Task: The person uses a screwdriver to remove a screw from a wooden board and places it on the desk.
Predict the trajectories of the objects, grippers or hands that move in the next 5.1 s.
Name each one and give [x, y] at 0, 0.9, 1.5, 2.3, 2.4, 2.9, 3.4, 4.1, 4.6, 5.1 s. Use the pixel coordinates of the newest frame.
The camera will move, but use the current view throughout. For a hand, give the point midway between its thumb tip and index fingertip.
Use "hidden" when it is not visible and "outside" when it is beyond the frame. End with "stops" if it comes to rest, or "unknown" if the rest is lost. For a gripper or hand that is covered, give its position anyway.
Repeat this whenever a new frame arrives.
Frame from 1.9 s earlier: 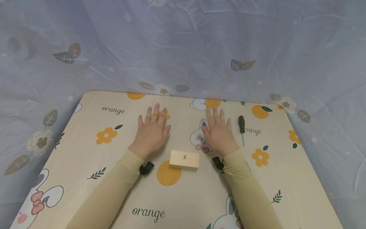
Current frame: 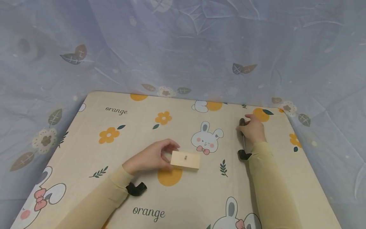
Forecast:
small wooden block: [185, 160] [186, 160] [193, 154] stops
black-handled screwdriver: [243, 128] [243, 121] [231, 113] [206, 126] [205, 128] [201, 134] stops
small metal screw: [186, 157] [187, 156] [194, 151] stops
left hand: [176, 158] [177, 159] [184, 153] stops
right hand: [241, 121] [241, 115] [231, 104] [207, 120] [205, 123] [202, 130] [201, 132] stops

